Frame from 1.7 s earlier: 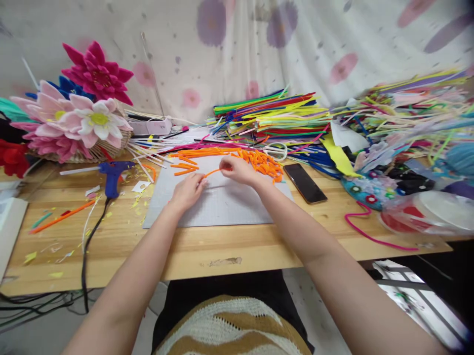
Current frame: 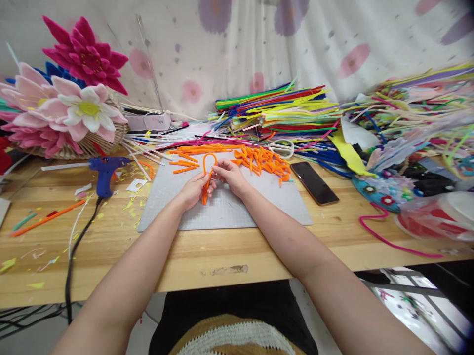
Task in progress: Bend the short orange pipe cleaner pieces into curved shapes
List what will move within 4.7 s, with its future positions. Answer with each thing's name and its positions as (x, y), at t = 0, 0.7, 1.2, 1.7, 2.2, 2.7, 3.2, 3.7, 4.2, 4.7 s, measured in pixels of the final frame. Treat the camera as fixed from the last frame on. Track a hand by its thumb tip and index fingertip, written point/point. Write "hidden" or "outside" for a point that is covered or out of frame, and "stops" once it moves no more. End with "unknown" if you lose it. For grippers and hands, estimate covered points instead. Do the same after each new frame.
long orange pipe cleaner: (208, 176) (214, 170) (207, 174) (208, 178) (209, 180) (209, 180) (190, 165) (167, 156) (161, 161) (183, 168)
short orange pipe cleaner piece: (184, 171) (184, 171) (184, 171) (184, 171) (184, 171) (184, 171) (184, 171) (184, 171) (180, 165) (197, 175)
left hand: (212, 175)/(214, 178) (216, 178)/(220, 183) (206, 176)/(213, 180) (210, 177)/(215, 183) (212, 178)/(216, 183) (213, 178)/(217, 184) (179, 163)/(191, 165) (183, 162)/(182, 163) (177, 165)/(174, 162) (195, 172)/(192, 170)
right hand: (212, 166)/(216, 168) (220, 160)/(220, 165) (219, 160)/(212, 158) (219, 160)/(213, 161) (220, 160)/(218, 160) (222, 160)/(219, 162) (215, 168)/(217, 173) (199, 177)/(198, 179) (194, 167)/(194, 167) (206, 175)/(210, 174)

